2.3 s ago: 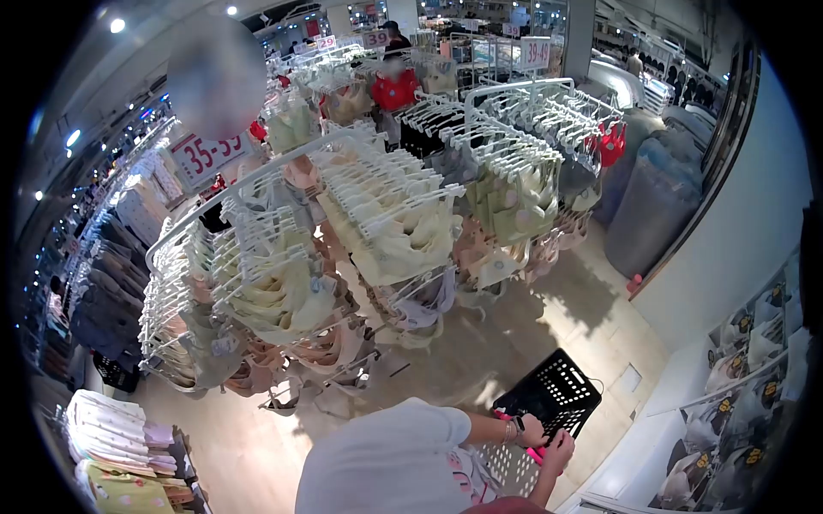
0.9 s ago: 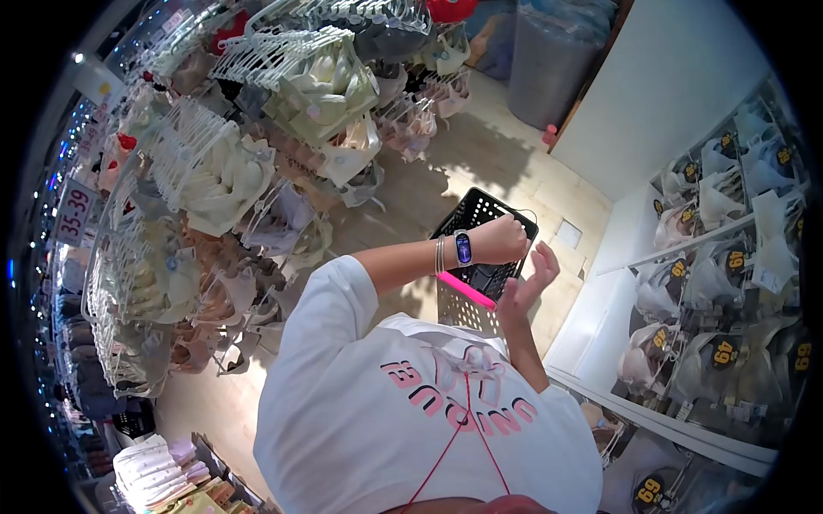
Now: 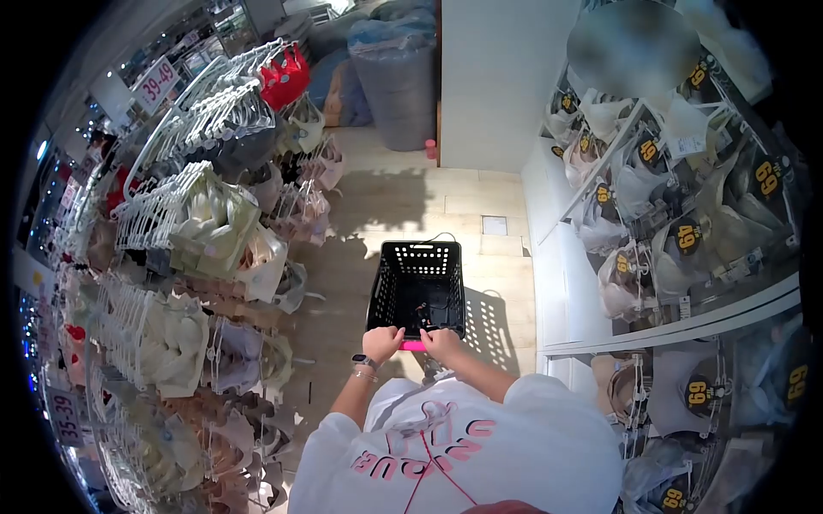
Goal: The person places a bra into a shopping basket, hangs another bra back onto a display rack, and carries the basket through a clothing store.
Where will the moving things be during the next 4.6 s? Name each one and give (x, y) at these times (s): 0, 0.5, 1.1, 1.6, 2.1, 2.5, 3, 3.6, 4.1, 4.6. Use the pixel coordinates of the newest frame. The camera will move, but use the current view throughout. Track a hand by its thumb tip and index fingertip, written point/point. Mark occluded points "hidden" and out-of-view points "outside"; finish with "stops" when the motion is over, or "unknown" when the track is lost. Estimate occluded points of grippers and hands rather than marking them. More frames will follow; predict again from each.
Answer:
black shopping basket with pink handle: (418, 289) (389, 300) (380, 321) (388, 313) (391, 285) (389, 281) (393, 279) (392, 282) (391, 299) (387, 308)
left hand: (405, 330)/(397, 338) (401, 334)/(393, 343) (412, 366)/(402, 377) (405, 365)/(398, 372) (392, 373)/(388, 368) (392, 373)/(387, 369) (390, 368)/(386, 363) (392, 372)/(389, 374) (399, 395)/(394, 396) (393, 409)/(390, 408)
right hand: (422, 331)/(431, 342) (425, 333)/(430, 340) (428, 360)/(432, 365) (442, 310)/(450, 311) (444, 263)/(445, 258) (433, 262)/(432, 261) (440, 275)/(442, 271) (443, 291)/(443, 288) (427, 295)/(427, 294) (410, 292)/(410, 289)

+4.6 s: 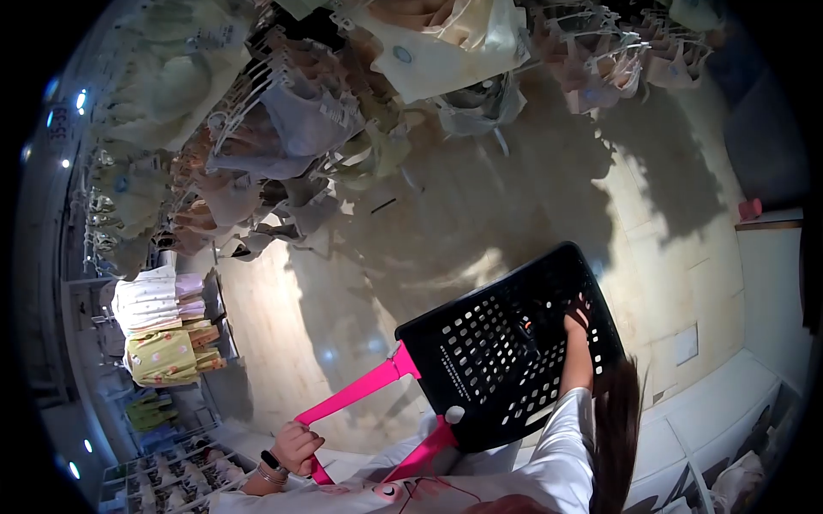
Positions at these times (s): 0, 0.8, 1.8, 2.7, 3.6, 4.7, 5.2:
black shopping basket with pink handle: (509, 350) (462, 432) (450, 476) stops
black and orange corded barcode scanner: (529, 329) (529, 329) hidden (474, 447) (504, 400) hidden (480, 392)
right hand: (572, 300)/(577, 293) (550, 366)/(551, 371) outside unknown

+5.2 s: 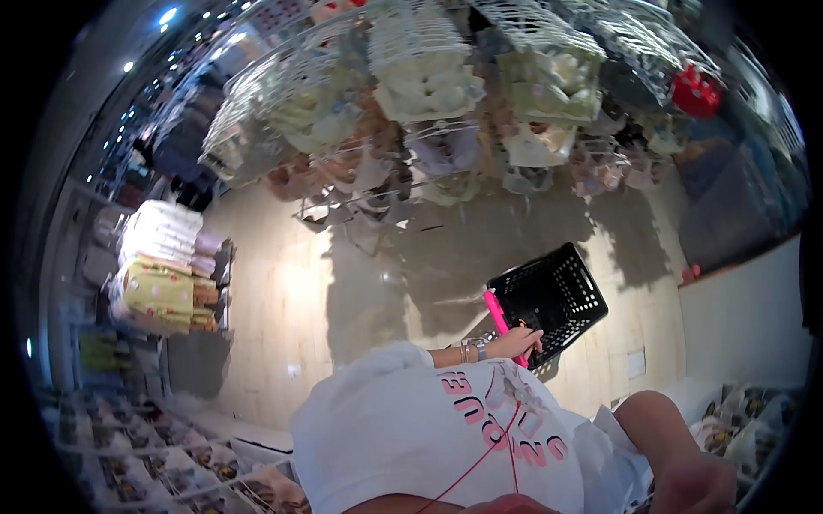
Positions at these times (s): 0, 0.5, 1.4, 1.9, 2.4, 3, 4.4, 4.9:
black and orange corded barcode scanner: (525, 320) hidden hidden (566, 313) (562, 318) (623, 409) (505, 293) (462, 281)
left hand: (541, 331)/(537, 352) (526, 326)/(528, 345) (553, 299)/(561, 334) (577, 243)/(601, 267) (529, 211)/(539, 208) (416, 219)/(424, 219) (488, 257)/(504, 261) (463, 273)/(464, 272)

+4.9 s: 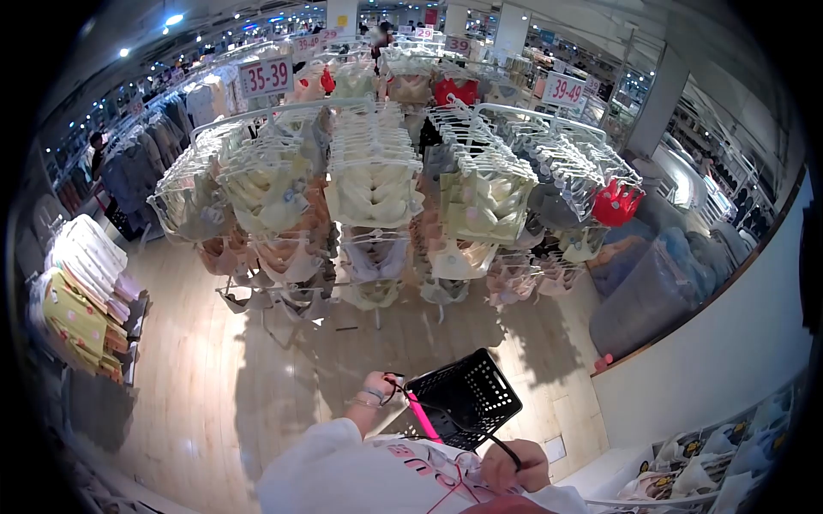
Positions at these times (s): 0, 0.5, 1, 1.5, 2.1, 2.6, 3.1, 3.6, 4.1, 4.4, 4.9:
black shopping basket with pink handle: (463, 400) (463, 400) (463, 400) (460, 397) (478, 398) (501, 390) (550, 391) (575, 393) (584, 382) (585, 391) (581, 422)
black and orange corded barcode scanner: (392, 383) (323, 342) (152, 340) (326, 324) (460, 373) (481, 368) (531, 351) (563, 350) (608, 349) (617, 373) (615, 400)
left hand: (383, 375)/(385, 374) (314, 350)/(313, 352) (170, 353)/(179, 349) (324, 352)/(331, 360) (441, 382)/(435, 386) (470, 372)/(462, 375) (521, 347)/(512, 347) (558, 340)/(551, 339) (605, 337)/(601, 337) (617, 358)/(615, 358) (620, 395)/(618, 395)
right hand: (513, 483)/(506, 485) (472, 455)/(462, 453) (398, 392)/(378, 377) (416, 435)/(428, 424) (430, 444)/(438, 444) (447, 425)/(456, 428) (488, 383)/(489, 388) (518, 359)/(516, 365) (567, 327)/(561, 333) (584, 336)/(578, 341) (596, 363)/(588, 369)

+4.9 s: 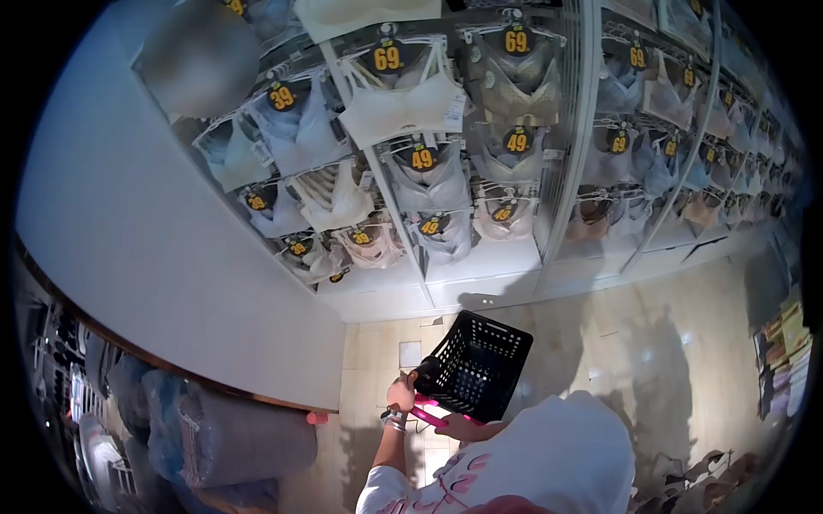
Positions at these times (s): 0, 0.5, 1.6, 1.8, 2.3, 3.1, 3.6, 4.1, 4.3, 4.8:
black shopping basket with pink handle: (475, 368) (495, 349) (565, 320) (587, 320) (635, 315) (696, 299) (729, 306) (748, 303) (752, 298) (758, 288)
black and orange corded barcode scanner: (419, 374) (456, 332) (553, 302) (573, 299) (621, 293) (690, 295) (720, 301) (740, 297) (746, 294) (754, 289)
left hand: (411, 376)/(408, 377) (445, 333)/(440, 332) (545, 297)/(537, 299) (567, 294)/(559, 296) (617, 286)/(609, 288) (688, 291)/(682, 294) (717, 297)/(711, 300) (738, 293)/(733, 296) (744, 290)/(739, 293) (753, 286)/(749, 290)
right hand: (436, 431)/(443, 428) (445, 397)/(451, 393) (522, 340)/(529, 344) (542, 333)/(549, 337) (593, 317)/(598, 322) (670, 320)/(675, 326) (709, 326)/(713, 331) (732, 322)/(736, 325) (738, 318)/(742, 321) (749, 312)/(752, 315)

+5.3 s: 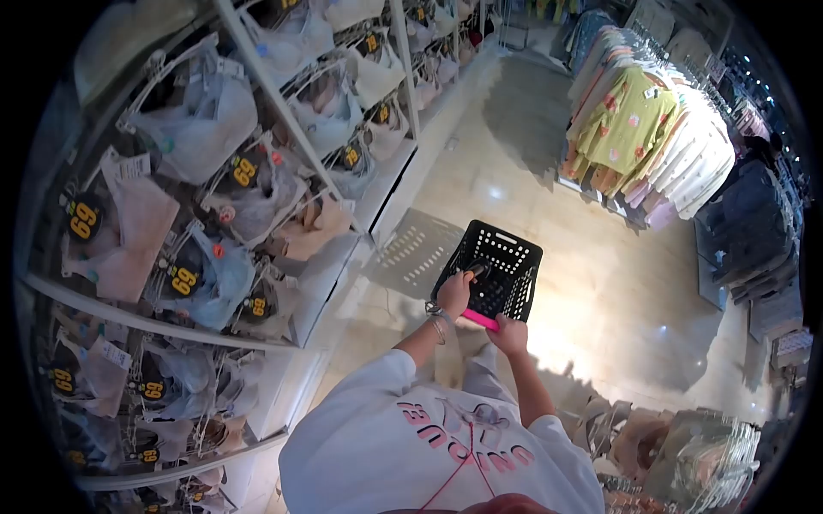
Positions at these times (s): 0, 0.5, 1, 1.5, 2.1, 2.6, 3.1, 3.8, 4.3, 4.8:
black shopping basket with pink handle: (491, 274) (532, 222) (535, 174) (526, 136) (542, 102) (546, 86) (541, 71) (536, 55) (544, 48) (541, 39)
black and orange corded barcode scanner: (477, 271) (505, 216) (515, 174) (522, 139) (523, 103) (527, 95) (527, 76) (535, 63) (537, 55) (535, 42)
left hand: (468, 275)/(464, 280) (495, 216)/(491, 224) (506, 172)/(502, 181) (516, 139)/(513, 147) (519, 101)/(516, 108) (524, 90)/(519, 95) (524, 72)/(520, 78) (533, 60)/(530, 65) (535, 51)/(532, 56) (533, 39)/(531, 44)
right hand: (487, 328)/(499, 327) (518, 262)/(527, 260) (530, 211)/(538, 209) (540, 169)/(547, 168) (540, 123)/(546, 123) (542, 104)/(545, 104) (539, 86)/(542, 86) (544, 71)/(545, 72) (547, 62)/(547, 64) (543, 48)/(544, 50)

